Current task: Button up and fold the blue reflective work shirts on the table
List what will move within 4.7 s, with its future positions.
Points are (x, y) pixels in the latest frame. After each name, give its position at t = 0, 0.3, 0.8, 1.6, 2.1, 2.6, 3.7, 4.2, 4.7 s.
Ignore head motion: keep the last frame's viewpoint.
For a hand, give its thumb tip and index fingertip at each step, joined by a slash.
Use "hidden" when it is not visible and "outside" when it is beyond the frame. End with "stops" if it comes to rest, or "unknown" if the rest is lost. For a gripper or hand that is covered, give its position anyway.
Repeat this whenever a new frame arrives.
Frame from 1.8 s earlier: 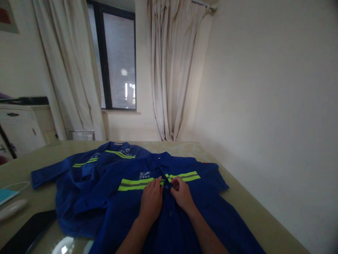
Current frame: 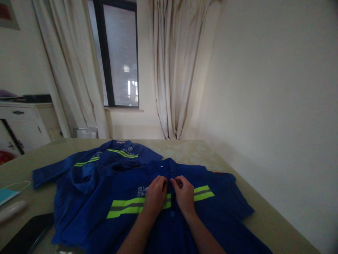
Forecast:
blue work shirt with wide reflective stripes: (169, 215) (169, 214) (170, 213) (169, 213) (168, 213) (168, 213) (166, 213) (165, 211) (172, 197)
left hand: (165, 182)/(168, 184) (164, 183)/(168, 185) (166, 182)/(168, 182) (165, 185)/(167, 181) (167, 182)/(166, 183) (166, 185)/(168, 181) (161, 185)/(165, 182) (163, 185)/(165, 182) (169, 169)/(172, 164)
right hand: (172, 178)/(173, 181) (170, 182)/(168, 181) (170, 182)/(168, 183) (168, 184)/(166, 180) (171, 183)/(167, 183) (171, 183)/(169, 183) (167, 186)/(168, 182) (170, 183)/(167, 183) (176, 168)/(179, 157)

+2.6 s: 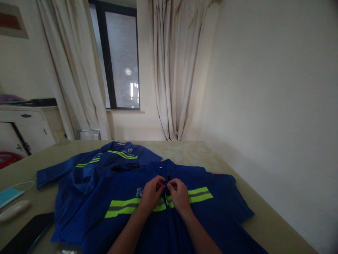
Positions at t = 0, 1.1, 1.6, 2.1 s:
blue work shirt with wide reflective stripes: (166, 215) (164, 215) (164, 214) (171, 199)
left hand: (164, 187)/(166, 183) (159, 187)/(164, 184) (162, 186)/(164, 183) (168, 171)/(172, 166)
right hand: (169, 184)/(168, 185) (166, 188)/(166, 184) (168, 185)/(166, 185) (175, 169)/(179, 159)

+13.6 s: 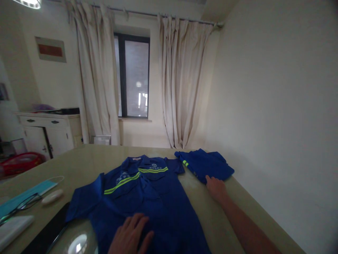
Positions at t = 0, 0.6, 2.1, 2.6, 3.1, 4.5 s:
blue work shirt with narrow reflective stripes: (144, 203) (151, 188) (146, 200) (146, 188) (146, 178) (145, 181)
left hand: (153, 234)/(152, 221) (146, 185)/(144, 177) (134, 247)/(141, 233) (153, 193)/(157, 195) (152, 199)/(155, 199) (151, 201)/(155, 200)
right hand: (209, 181)/(205, 176) (171, 204)/(172, 189) (173, 214)/(175, 215) (157, 196)/(160, 199) stops

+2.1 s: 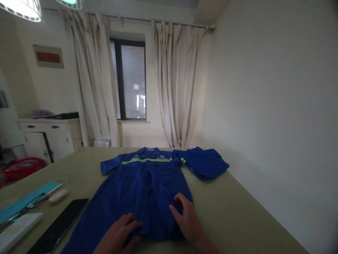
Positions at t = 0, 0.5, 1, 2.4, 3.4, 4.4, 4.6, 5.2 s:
blue work shirt with narrow reflective stripes: (145, 192) (145, 184) (145, 179) (145, 182) stops
left hand: (137, 236)/(142, 224) (152, 188)/(156, 190) (152, 193)/(155, 193) (151, 195)/(155, 194) (152, 196)/(155, 196) (154, 193)/(157, 197) (156, 197)/(156, 199) (156, 194)/(152, 198)
right hand: (171, 205)/(173, 206) (156, 190)/(159, 193) (157, 192)/(158, 192) (156, 192)/(157, 192) (158, 192)/(157, 194) (158, 198)/(155, 200) (158, 200)/(155, 202) (158, 200)/(155, 203)

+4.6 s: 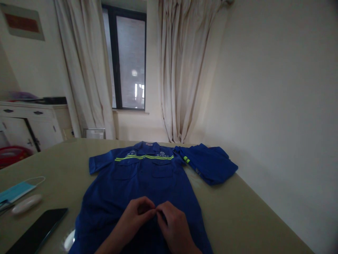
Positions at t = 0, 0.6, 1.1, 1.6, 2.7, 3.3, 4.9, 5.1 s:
blue work shirt with narrow reflective stripes: (142, 188) (143, 189) (142, 190) (141, 190) (142, 191) (141, 191) (141, 208) (141, 205)
left hand: (157, 210)/(156, 210) (156, 207)/(151, 209) (154, 203)/(146, 205) (153, 201)/(145, 205) (155, 203)/(153, 199) (155, 207)/(153, 202) outside/(125, 245) (155, 242)/(149, 213)
right hand: (159, 213)/(155, 215) (159, 214)/(155, 217) (157, 211)/(155, 207) (156, 212)/(154, 215) (160, 214)/(156, 217) (153, 216)/(153, 217) (215, 215)/(200, 201) (212, 189)/(199, 175)

